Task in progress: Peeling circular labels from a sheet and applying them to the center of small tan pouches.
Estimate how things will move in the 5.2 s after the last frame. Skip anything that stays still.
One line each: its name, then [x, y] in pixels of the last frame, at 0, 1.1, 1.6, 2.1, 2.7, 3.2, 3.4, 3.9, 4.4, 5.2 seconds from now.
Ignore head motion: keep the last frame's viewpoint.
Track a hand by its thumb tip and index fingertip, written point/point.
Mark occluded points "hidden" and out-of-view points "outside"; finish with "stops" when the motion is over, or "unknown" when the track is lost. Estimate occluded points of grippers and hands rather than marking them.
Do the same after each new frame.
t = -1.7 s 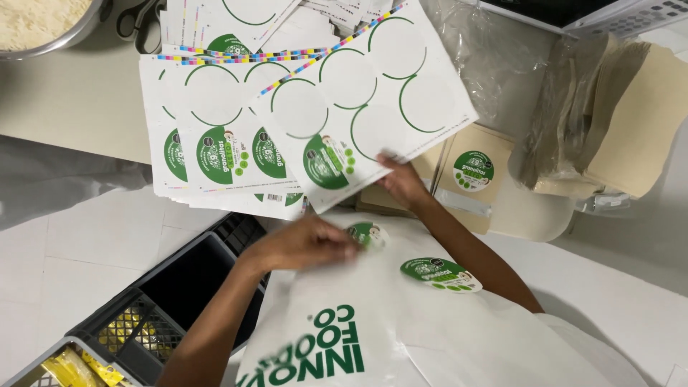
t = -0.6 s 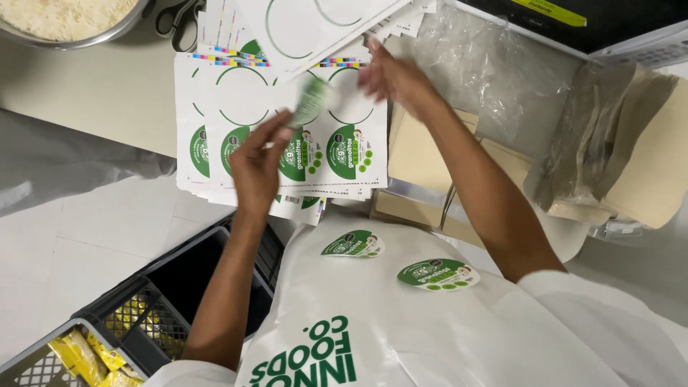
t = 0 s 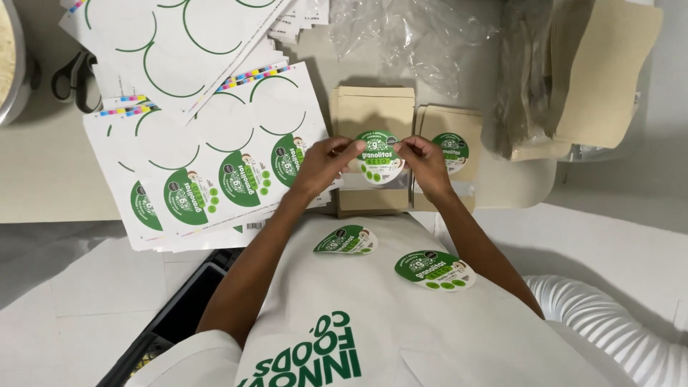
round green and white label: [378, 157] [374, 143] [455, 146] [455, 146] [455, 146] [455, 146] [455, 146] hidden hidden hidden
round green and white label: [346, 241] [346, 241] [356, 234] [374, 169] [372, 135] [371, 133] [379, 138] [460, 147] stops
round green and white label: [434, 270] [434, 270] [434, 270] [434, 270] [434, 270] [434, 270] [434, 270] [440, 273] [386, 146] [374, 136]
tan paper pouch: [374, 145] [379, 155] [455, 155] [455, 155] [455, 155] [455, 155] [455, 155] hidden hidden hidden
tan paper pouch: hidden [378, 141] [378, 141] [378, 141] [378, 141] [378, 141] [382, 146] [453, 158] [460, 154] [460, 154]
left hand: [359, 146]/[357, 145] [352, 116]/[356, 108] [372, 214]/[370, 212] [377, 161]/[341, 128] [357, 128]/[351, 130] [337, 105]/[341, 87] [358, 104]/[357, 98] [447, 253]/[445, 248] [387, 141]/[358, 127] [344, 113]/[343, 97]
right hand: [395, 145]/[395, 150] [387, 175]/[386, 158] [473, 163]/[498, 146] [394, 161]/[397, 155] [394, 123]/[399, 129] [364, 172]/[357, 150] [406, 162]/[419, 136] [479, 164]/[489, 160] [401, 139]/[404, 139] [393, 133]/[402, 114]

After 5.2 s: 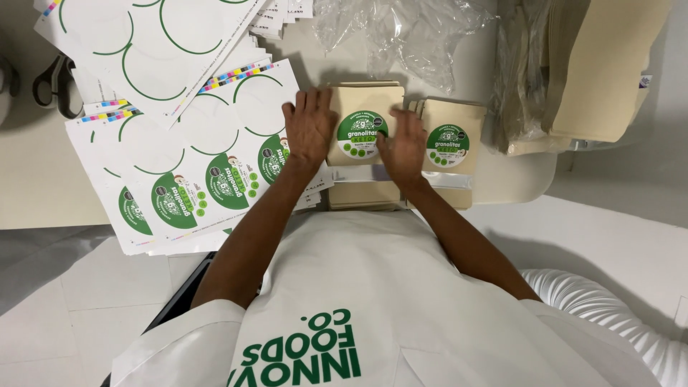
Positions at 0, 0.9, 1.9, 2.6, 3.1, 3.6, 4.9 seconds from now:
white label sheet: [211, 148] [211, 148] [270, 143] [310, 128] [315, 132] [305, 113] [227, 81]
round green and white label: [362, 135] [440, 139] stops
round green and white label: [275, 159] [275, 159] [286, 145] [424, 266] stops
round green and white label: [231, 180] [231, 180] [295, 184] [326, 144] [328, 143] [349, 246] [350, 235]
round green and white label: [177, 200] [177, 200] [228, 212] [275, 195] [274, 198] [296, 185] [110, 200]
tan paper pouch: [364, 145] [440, 151] stops
left hand: [330, 113]/[328, 96] [321, 184]/[318, 181] [250, 159]/[258, 152] [331, 183]/[331, 172] [320, 180]/[321, 174] [316, 312]/[334, 293] [77, 228]/[87, 220]
right hand: [380, 132]/[389, 112] [466, 150]/[485, 141] [367, 171]/[363, 162] [345, 171]/[340, 160] [343, 172]/[339, 164] [336, 179]/[335, 171] [274, 101]/[287, 98]

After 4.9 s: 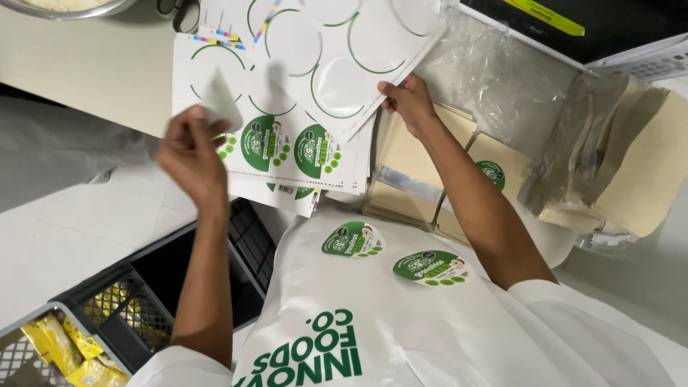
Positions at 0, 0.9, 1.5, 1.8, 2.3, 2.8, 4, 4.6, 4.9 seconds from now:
white label sheet: [339, 54] [324, 13] stops
round green and white label: [431, 268] [431, 268] [431, 268] [431, 268] [431, 268] [431, 268] [431, 268] [431, 268] [464, 262]
round green and white label: [354, 240] [354, 240] [354, 240] [354, 240] [354, 240] [400, 195] [427, 146] [482, 170] [504, 179]
round green and white label: [220, 102] [427, 162] [432, 149] [439, 144] [463, 169] [506, 179] [506, 179] hidden hidden
tan paper pouch: [414, 163] [414, 163] [414, 163] [414, 163] [458, 179] [504, 186] [504, 186] hidden hidden
tan paper pouch: hidden hidden hidden hidden [472, 138] [472, 138] [472, 138] [485, 178] [498, 191]
left hand: [198, 108]/[203, 108] [412, 147]/[404, 151] [419, 134]/[411, 129] [412, 116]/[426, 101] [405, 189]/[395, 192] [432, 168]/[440, 158] [415, 119]/[429, 102] [471, 212]/[446, 204] [482, 229]/[479, 221]
right hand: [378, 84]/[389, 86] [444, 165]/[440, 170] [449, 151]/[455, 161] [409, 165]/[412, 139] [483, 189]/[493, 184] [435, 177]/[438, 173] [409, 169]/[410, 145] [495, 199]/[501, 194] [512, 202]/[526, 203]

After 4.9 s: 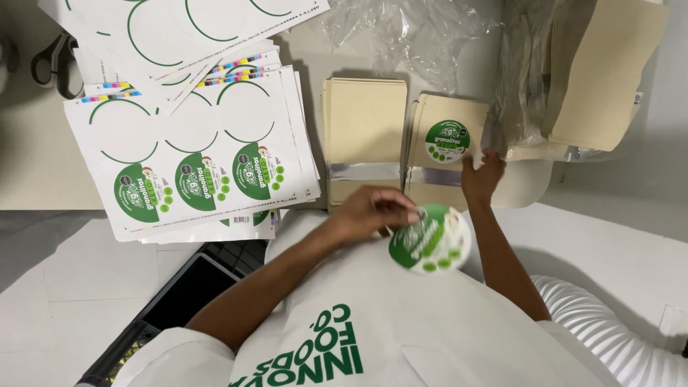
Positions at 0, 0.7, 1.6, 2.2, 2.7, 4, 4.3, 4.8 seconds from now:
white label sheet: [188, 148] [188, 148] [188, 148] [188, 148] [188, 148] [282, 130] [324, 116] [338, 113]
round green and white label: [429, 239] [370, 131] [370, 138] [441, 137] stops
round green and white label: [258, 170] [258, 170] [258, 170] [258, 170] [258, 170] [302, 140] [415, 266] [402, 255]
round green and white label: [202, 181] [202, 181] [202, 181] [202, 181] [202, 181] [294, 180] [337, 141] [337, 138]
round green and white label: [143, 192] [143, 192] [143, 192] [143, 192] [143, 192] [232, 190] [290, 171] [291, 172]
tan paper pouch: [365, 140] [365, 140] [370, 148] [442, 150] stops
left hand: [416, 220]/[415, 209] [352, 133]/[342, 137] [345, 108]/[347, 100] [290, 204]/[293, 197] [284, 211]/[287, 193] [268, 143]/[277, 145] [400, 282]/[407, 284] [347, 166]/[348, 160]
right hand: [468, 155]/[482, 152] [387, 128]/[392, 129] [394, 161]/[410, 134] [433, 141]/[445, 134] [354, 163]/[354, 160] [371, 174]/[366, 164] [371, 160]/[369, 155] [363, 164]/[357, 158]

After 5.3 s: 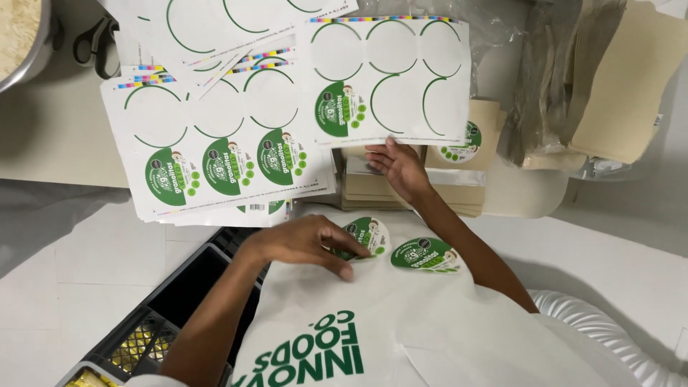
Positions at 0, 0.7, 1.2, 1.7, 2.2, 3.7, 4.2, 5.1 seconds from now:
white label sheet: [387, 82] [361, 62] [291, 20] outside stops
round green and white label: [360, 238] [348, 230] [348, 230] [348, 230] [348, 230] [361, 220] [364, 222] [385, 128]
round green and white label: [340, 109] [314, 129] [184, 111] [365, 144] [393, 128] [466, 144] stops
left hand: [359, 278]/[371, 255] [329, 149]/[329, 141] [162, 118]/[147, 108] [352, 151]/[316, 118] [379, 118]/[369, 124] [359, 202]/[364, 195] [361, 126]/[351, 144] [372, 119]/[361, 117]
right hand: [388, 139]/[385, 147] [346, 142]/[344, 131] [302, 70]/[303, 75] [388, 135]/[389, 141] [413, 116]/[414, 123] [378, 189]/[376, 191] [373, 191]/[374, 203] [410, 116]/[415, 121]

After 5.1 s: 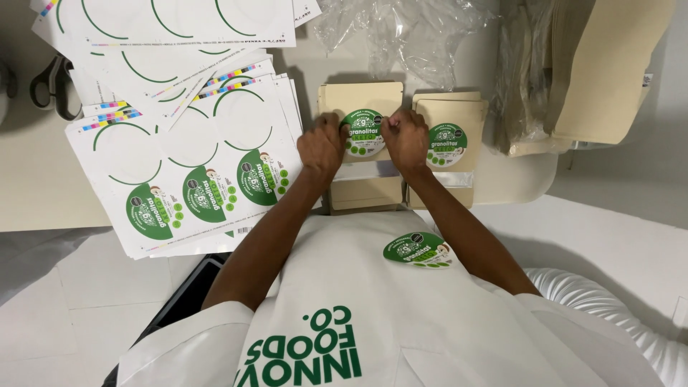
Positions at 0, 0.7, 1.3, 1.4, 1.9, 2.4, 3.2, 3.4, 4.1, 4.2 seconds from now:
white label sheet: [193, 161] [193, 161] [193, 161] [193, 161] [193, 161] [193, 161] [193, 161] [193, 161] [257, 155] [264, 158]
round green and white label: [418, 249] [418, 249] [416, 205] [398, 190] [368, 140] [363, 138] [435, 135] [443, 142] stops
round green and white label: [363, 132] [381, 139] [451, 142] [451, 142] [451, 142] [451, 142] hidden hidden hidden hidden
round green and white label: [262, 176] [262, 176] [262, 176] [262, 176] [262, 176] [262, 176] [262, 176] [262, 176] [312, 166] [319, 168]
tan paper pouch: [364, 143] [380, 149] [450, 153] [451, 152] [451, 152] [451, 152] hidden hidden hidden hidden
tan paper pouch: hidden hidden [364, 148] [364, 148] [364, 148] [364, 148] [435, 145] [446, 146] [439, 163] [439, 163]
left hand: [347, 128]/[335, 126] [347, 105]/[343, 97] [406, 198]/[406, 185] [395, 176]/[396, 164] [346, 140]/[339, 145] [344, 132]/[330, 111] [307, 198]/[297, 155] [302, 206]/[296, 185] [328, 192]/[326, 181] [334, 191]/[332, 181]
right hand: [386, 120]/[392, 125] [399, 156]/[410, 146] [456, 149]/[470, 144] [436, 150]/[424, 149] [383, 138]/[389, 141] [380, 128]/[398, 125] [461, 152]/[469, 142] [463, 146]/[480, 136] [340, 185]/[330, 169] [339, 186]/[331, 175]

